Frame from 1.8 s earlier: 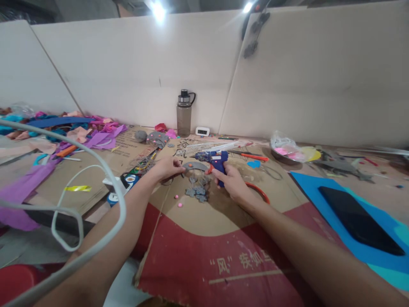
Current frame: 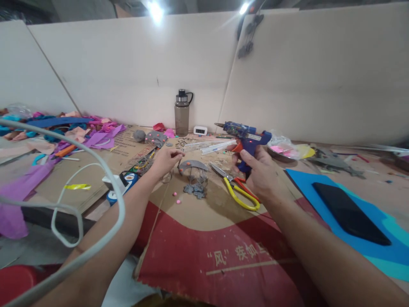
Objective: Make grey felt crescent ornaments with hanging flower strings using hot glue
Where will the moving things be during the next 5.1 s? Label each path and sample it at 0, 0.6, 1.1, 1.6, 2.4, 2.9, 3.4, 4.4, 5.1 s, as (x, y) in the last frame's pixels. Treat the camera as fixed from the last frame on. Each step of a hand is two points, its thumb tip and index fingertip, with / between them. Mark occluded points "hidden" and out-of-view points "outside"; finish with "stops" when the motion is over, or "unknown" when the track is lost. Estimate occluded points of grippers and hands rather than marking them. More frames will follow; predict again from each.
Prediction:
blue hot glue gun: (249, 138) (302, 116) (251, 135) (238, 145) (238, 146) (238, 145) (239, 145) (225, 156) (222, 158)
small pink bead: (174, 194) (174, 194) (176, 193) (176, 192) (184, 171) (183, 157) (181, 148) hidden hidden
left hand: (182, 156)/(184, 157) (180, 147)/(181, 151) (173, 197)/(177, 194) (175, 192)/(178, 190) (184, 173)/(187, 170) (184, 157)/(184, 156) (181, 149)/(184, 148) (202, 145)/(197, 143) (200, 152)/(197, 152)
right hand: (241, 150)/(241, 146) (289, 132)/(289, 129) (245, 149)/(247, 147) (232, 155)/(234, 153) (231, 157)/(234, 154) (232, 156)/(233, 153) (232, 155)/(232, 152) (220, 167)/(223, 165) (219, 168)/(218, 166)

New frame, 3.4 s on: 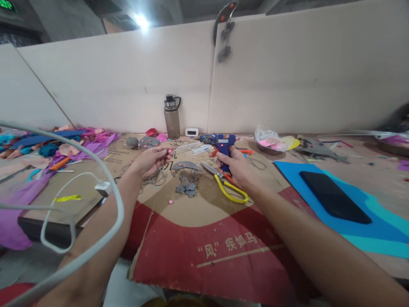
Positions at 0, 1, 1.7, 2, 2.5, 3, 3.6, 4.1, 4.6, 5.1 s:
blue hot glue gun: (222, 143) (212, 156) (210, 158) (210, 157) (207, 158) (207, 158) (206, 158) (206, 158) (205, 159) (208, 156)
left hand: (169, 152)/(172, 151) (189, 147)/(186, 145) (190, 154)/(188, 153) (189, 155)/(186, 154) stops
right hand: (216, 153)/(218, 151) (208, 166)/(211, 164) (209, 167)/(208, 166) (208, 166)/(207, 164) (207, 167)/(207, 164) (207, 167)/(207, 166) (206, 167)/(206, 164) (206, 166)/(206, 164) (205, 167)/(207, 166) (207, 164)/(206, 162)

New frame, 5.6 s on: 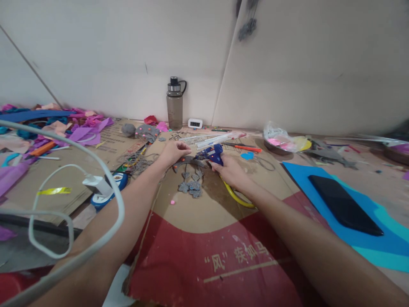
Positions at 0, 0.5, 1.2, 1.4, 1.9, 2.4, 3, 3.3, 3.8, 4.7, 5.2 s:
blue hot glue gun: (213, 153) (204, 162) (214, 154) (212, 155) (214, 153) (220, 152) (221, 152) stops
right hand: (212, 163)/(211, 162) (214, 168)/(206, 160) (214, 164)/(212, 160) (213, 166)/(213, 162) (214, 163)/(213, 159) (218, 162)/(217, 161) (218, 162)/(218, 161) (219, 162)/(220, 160) stops

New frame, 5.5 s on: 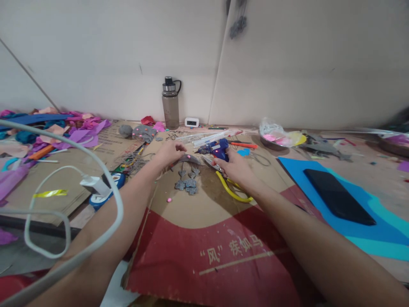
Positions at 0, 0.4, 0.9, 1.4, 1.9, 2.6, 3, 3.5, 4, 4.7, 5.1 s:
blue hot glue gun: (219, 148) (222, 148) (223, 149) (222, 151) (219, 152) (219, 151) (219, 152) (218, 153) (223, 147) (229, 144) (229, 145)
small pink bead: (169, 200) (169, 200) (169, 198) (200, 139) (194, 144) (194, 145) (193, 145) (194, 146) (194, 147) (200, 159) (199, 160)
left hand: (183, 154)/(186, 153) (181, 174)/(180, 174) (169, 198)/(171, 199) (203, 144)/(200, 140) (197, 143)/(194, 145) (196, 147)/(192, 146) (196, 147)/(193, 147) (196, 147)/(192, 147) (197, 150)/(194, 149) (197, 161)/(198, 161) (198, 161)/(199, 162)
right hand: (215, 159)/(216, 156) (220, 158)/(219, 154) (222, 160)/(222, 157) (221, 161)/(220, 156) (220, 162)/(218, 157) (217, 160)/(217, 154) (217, 160)/(217, 155) (216, 162)/(217, 158) (224, 159)/(223, 154) (228, 155)/(227, 152) (227, 155)/(227, 154)

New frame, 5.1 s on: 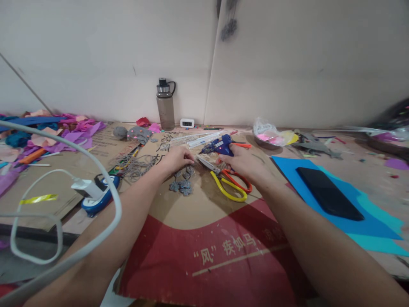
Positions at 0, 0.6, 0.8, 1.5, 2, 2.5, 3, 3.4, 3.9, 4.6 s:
blue hot glue gun: (222, 146) (224, 144) (225, 143) (227, 139) (256, 120) (243, 141) (231, 161) stops
grey felt crescent with hanging flower strings: (183, 164) (183, 164) (183, 164) (183, 164) (183, 164) (183, 164) (171, 171) (168, 172) (171, 160) (176, 162)
small pink bead: (184, 158) (184, 158) (184, 158) (184, 158) (184, 158) (184, 158) (184, 158) (184, 158) (189, 152) (198, 155)
small pink bead: (194, 161) (194, 160) (193, 161) (192, 163) (192, 163) (192, 163) (192, 163) (192, 163) (199, 159) (205, 165)
left hand: (193, 162)/(194, 163) (193, 162)/(194, 161) (191, 162)/(194, 162) (186, 152)/(187, 151) (177, 139)/(177, 140) (170, 146)/(172, 147) (171, 161)/(172, 161) (173, 165)/(172, 163) unknown

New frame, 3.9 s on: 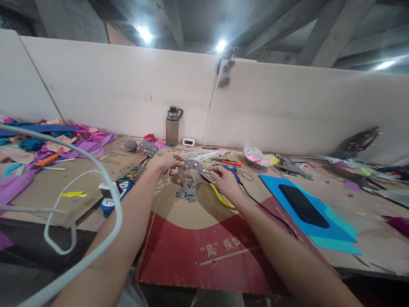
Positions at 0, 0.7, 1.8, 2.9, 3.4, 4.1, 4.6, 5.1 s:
grey felt crescent with hanging flower strings: (194, 165) (197, 165) (199, 165) (200, 165) (189, 143) (193, 141) (189, 143) (188, 143)
small pink bead: (196, 165) (203, 167) hidden (204, 167) (191, 143) (196, 140) (194, 142) (190, 140)
small pink bead: (203, 171) (208, 176) hidden (211, 175) (200, 147) (207, 143) (204, 144) (200, 141)
right hand: (211, 171)/(208, 172) (203, 162)/(203, 169) unknown

